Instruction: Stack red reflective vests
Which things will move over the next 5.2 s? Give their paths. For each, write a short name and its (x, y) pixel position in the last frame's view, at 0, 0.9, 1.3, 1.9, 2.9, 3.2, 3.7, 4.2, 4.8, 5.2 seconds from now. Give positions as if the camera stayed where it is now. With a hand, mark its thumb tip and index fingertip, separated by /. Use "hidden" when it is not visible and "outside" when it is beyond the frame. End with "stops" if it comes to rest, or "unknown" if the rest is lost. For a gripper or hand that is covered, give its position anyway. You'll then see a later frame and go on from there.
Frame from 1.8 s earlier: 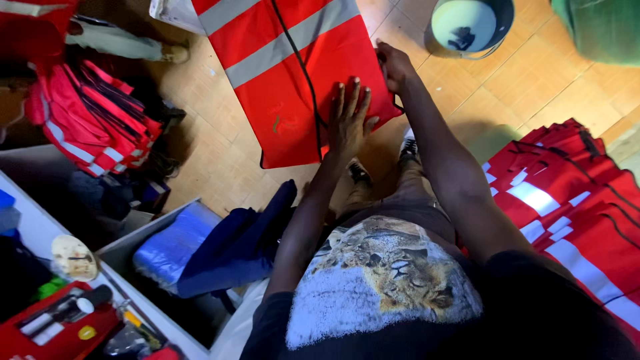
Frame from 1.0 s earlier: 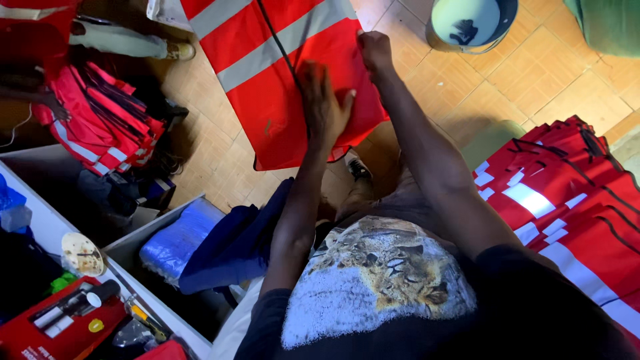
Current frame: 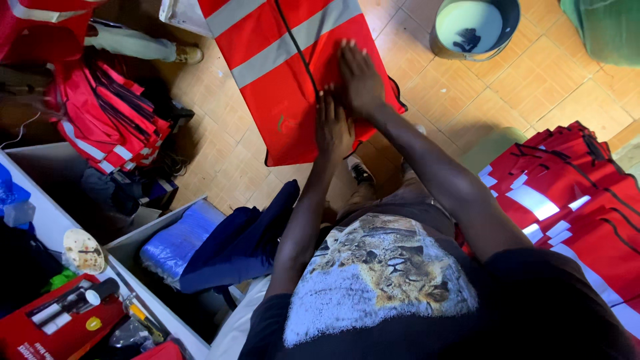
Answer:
red reflective vest: (302, 65) (311, 71) (312, 72) (312, 68) (321, 79) (330, 82) (316, 41) stops
bundle of red reflective vests: (585, 245) (585, 245) (585, 245) (585, 245) (585, 245) (585, 245) (585, 245) (585, 245) (585, 245) outside
left hand: (351, 118)/(335, 91) (356, 145)/(352, 139) (352, 136)/(351, 134) (344, 150)/(339, 141) (300, 158)/(268, 146) (301, 158)/(279, 144) (332, 173)/(321, 149) (509, 259)/(532, 247) (545, 244)/(553, 235) (589, 285)/(591, 274)
right hand: (327, 83)/(338, 47) (401, 108)/(403, 87) (405, 114)/(401, 93) (362, 129)/(361, 120) (334, 149)/(344, 148) (336, 143)/(336, 149) (381, 162)/(383, 153) (524, 245)/(549, 244) (550, 262)/(603, 275) (560, 278)/(595, 280)

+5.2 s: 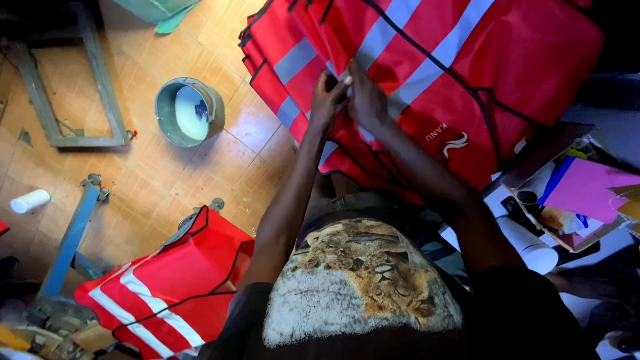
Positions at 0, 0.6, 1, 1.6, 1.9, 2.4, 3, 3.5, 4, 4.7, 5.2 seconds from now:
bundle of red reflective vests: (440, 65) (403, 88) (369, 100) (352, 105) (352, 106) (357, 111) (354, 80) (189, 38) outside outside outside
left hand: (348, 78)/(342, 68) (318, 114)/(304, 120) (289, 131)/(283, 127) (288, 141)/(280, 135) (288, 139)/(289, 135) (284, 137)/(279, 131) (264, 120)/(263, 120) (78, 101)/(56, 85) outside outside outside
right hand: (354, 91)/(349, 61) (318, 148)/(312, 119) (374, 45)/(397, 5) (368, 53)/(383, 10) (359, 50)/outside (405, 60)/(414, 49) (432, 21)/(435, 2) outside outside unknown

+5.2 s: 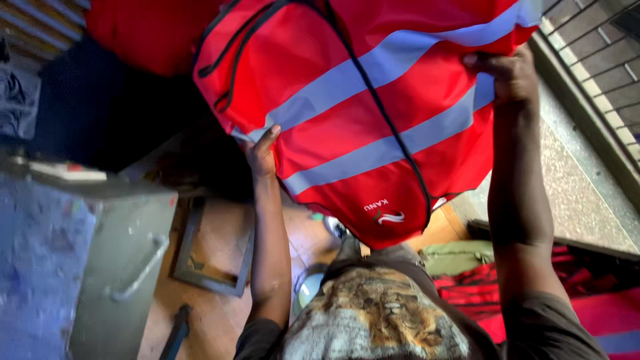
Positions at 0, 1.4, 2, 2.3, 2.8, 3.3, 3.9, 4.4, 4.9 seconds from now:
bundle of red reflective vests: (370, 105) (338, 68) (342, 71) (342, 70) (342, 70) (342, 70) (342, 70) hidden hidden
bundle of red reflective vests: (605, 325) (605, 325) (605, 325) (605, 325) (605, 325) (605, 325) (605, 325) (605, 325) (540, 338)
left hand: (276, 126)/(248, 110) (316, 16)/outside (349, 48)/(324, 22) (405, 75)/(399, 46) (478, 237)/(483, 237) outside outside outside/(462, 341) outside
right hand: (465, 65)/(471, 34) outside outside (433, 50)/(441, 23) (497, 262)/(496, 257) outside outside outside outside

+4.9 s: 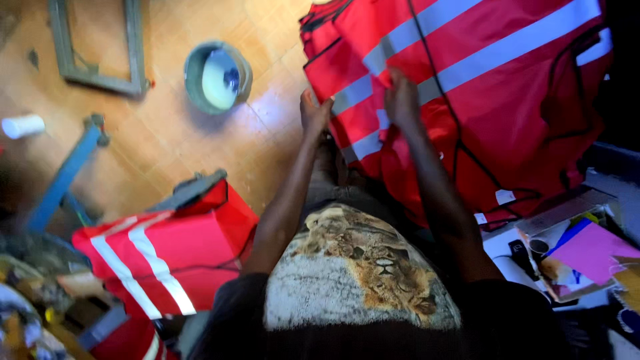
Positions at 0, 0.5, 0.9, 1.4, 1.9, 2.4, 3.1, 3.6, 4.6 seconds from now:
bundle of red reflective vests: (450, 90) (443, 97) (447, 103) (441, 106) (421, 107) (415, 117) (375, 127) (353, 127) (382, 125)
left hand: (333, 99)/(310, 91) (334, 100)/(332, 99) (388, 99)/(383, 85) (365, 108)/(360, 93) (304, 96)/(327, 95) (346, 103)/(327, 86) (321, 134)/(315, 125) (323, 132)/(316, 125) (323, 119)/(317, 112)
right hand: (389, 88)/(388, 68) (391, 111)/(391, 112) (372, 123)/(378, 100) (419, 106)/(413, 93) (367, 139)/(372, 137) (336, 142)/(346, 139) (401, 95)/(423, 80) (388, 134)/(396, 129) (450, 86)/(462, 85)

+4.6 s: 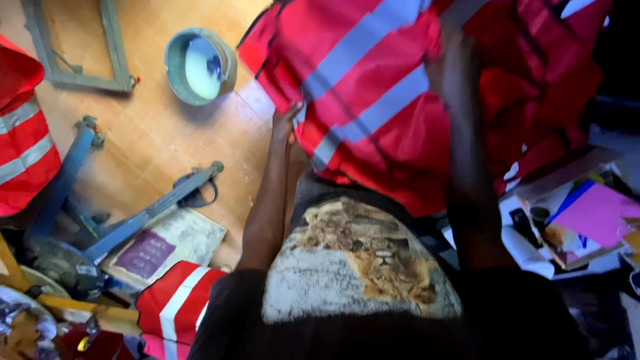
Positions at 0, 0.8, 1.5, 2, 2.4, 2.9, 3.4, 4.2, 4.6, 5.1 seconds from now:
bundle of red reflective vests: (365, 105) (396, 87) (233, 28) outside outside outside outside outside outside outside
left hand: (302, 105)/(298, 99) (310, 85)/(304, 72) (87, 67)/(80, 59) outside outside outside unknown
right hand: (424, 51)/(437, 48) (483, 55)/(514, 16) outside outside outside unknown

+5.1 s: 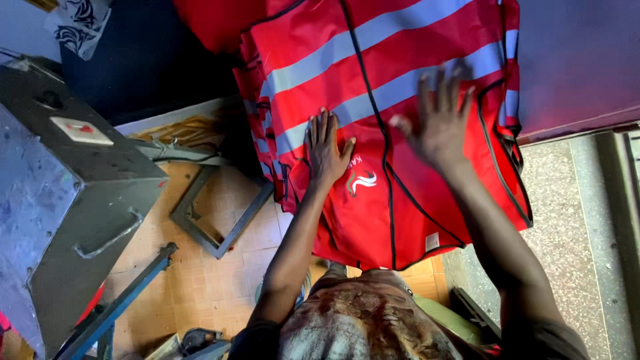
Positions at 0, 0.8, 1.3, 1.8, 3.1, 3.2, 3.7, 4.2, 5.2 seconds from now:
left hand: (354, 137)/(333, 114) (314, 212)/(299, 194) (272, 312)/(274, 314) outside outside outside outside outside outside
right hand: (390, 120)/(424, 73) (361, 176)/(383, 141) (260, 328)/(250, 320) outside outside outside outside outside outside

